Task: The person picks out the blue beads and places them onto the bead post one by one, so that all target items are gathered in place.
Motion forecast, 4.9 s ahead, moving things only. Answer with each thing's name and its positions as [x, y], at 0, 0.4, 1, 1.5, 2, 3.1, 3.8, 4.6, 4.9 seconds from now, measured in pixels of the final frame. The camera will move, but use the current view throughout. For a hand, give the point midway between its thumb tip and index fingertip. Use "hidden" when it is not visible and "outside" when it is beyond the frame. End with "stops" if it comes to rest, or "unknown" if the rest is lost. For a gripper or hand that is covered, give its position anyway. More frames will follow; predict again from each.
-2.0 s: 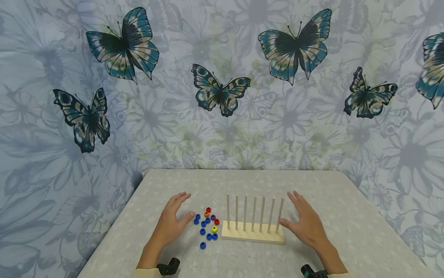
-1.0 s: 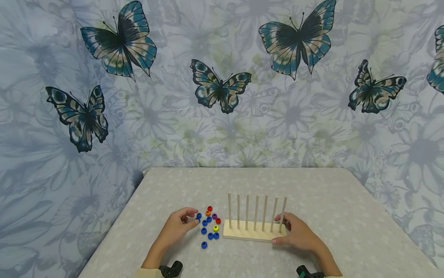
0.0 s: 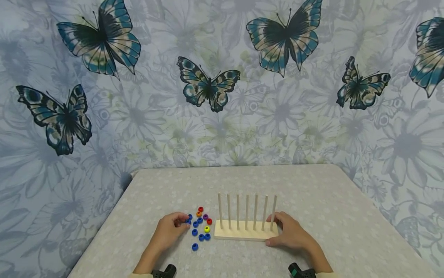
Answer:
blue bead: [188, 222] [188, 221] [188, 220] [183, 213] [182, 190] [213, 186] [218, 190] [219, 195] [221, 224]
left hand: [184, 221] [184, 221] [182, 219] [176, 210] [176, 191] [208, 188] [213, 192] stops

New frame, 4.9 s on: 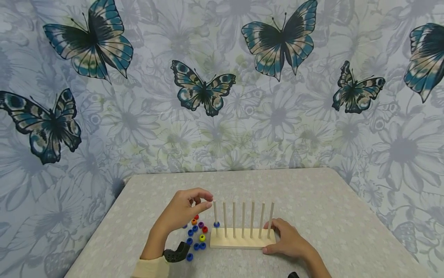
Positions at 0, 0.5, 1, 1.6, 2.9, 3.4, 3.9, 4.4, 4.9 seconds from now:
left hand: [207, 202] [200, 198] [187, 202] [174, 204] [176, 213] [177, 215] [178, 219] [179, 223] [180, 224]

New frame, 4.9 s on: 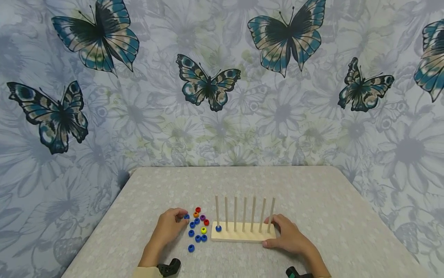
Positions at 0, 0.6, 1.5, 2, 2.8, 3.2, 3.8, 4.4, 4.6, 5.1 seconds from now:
blue bead: [187, 217] [186, 217] [186, 216] [185, 210] [184, 200] [186, 197] [190, 186] [200, 181] [204, 185] [207, 186]
left hand: [183, 217] [183, 217] [182, 216] [181, 210] [180, 199] [182, 196] [186, 186] [197, 181] [201, 185] [204, 187]

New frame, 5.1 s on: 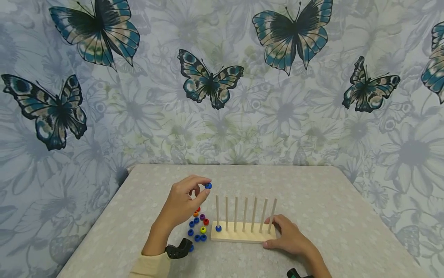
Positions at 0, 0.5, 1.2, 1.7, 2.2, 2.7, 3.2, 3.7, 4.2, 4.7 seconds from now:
blue bead: [208, 186] [214, 191] [217, 194] [217, 197] [217, 197] [218, 226] stops
left hand: [205, 187] [211, 191] [214, 195] [214, 198] [214, 199] [210, 196] [201, 191] [195, 197] [187, 203] [181, 208]

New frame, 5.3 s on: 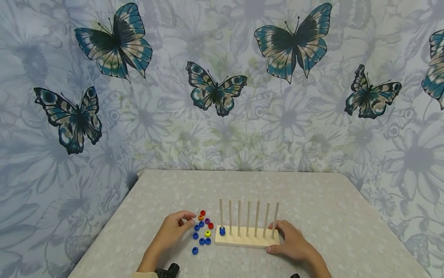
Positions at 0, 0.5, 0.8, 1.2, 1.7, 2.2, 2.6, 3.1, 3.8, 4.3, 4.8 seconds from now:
blue bead: [197, 228] [197, 228] [197, 228] [197, 228] [197, 227] [197, 226] [196, 224] [194, 220] [193, 217] [192, 212] [193, 204]
left hand: [190, 218] [190, 222] [191, 224] [191, 225] [192, 226] [192, 226] [191, 223] [188, 219] [187, 216] [186, 212] [187, 205]

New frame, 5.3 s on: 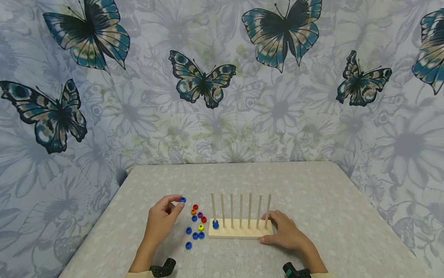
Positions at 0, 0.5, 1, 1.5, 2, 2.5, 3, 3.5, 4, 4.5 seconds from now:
blue bead: [182, 200] [183, 198] [182, 189] [195, 183] [199, 182] [208, 187] [211, 191] [210, 192] [212, 194] [212, 196]
left hand: [178, 200] [178, 199] [177, 191] [190, 184] [194, 183] [202, 189] [206, 193] [205, 194] stops

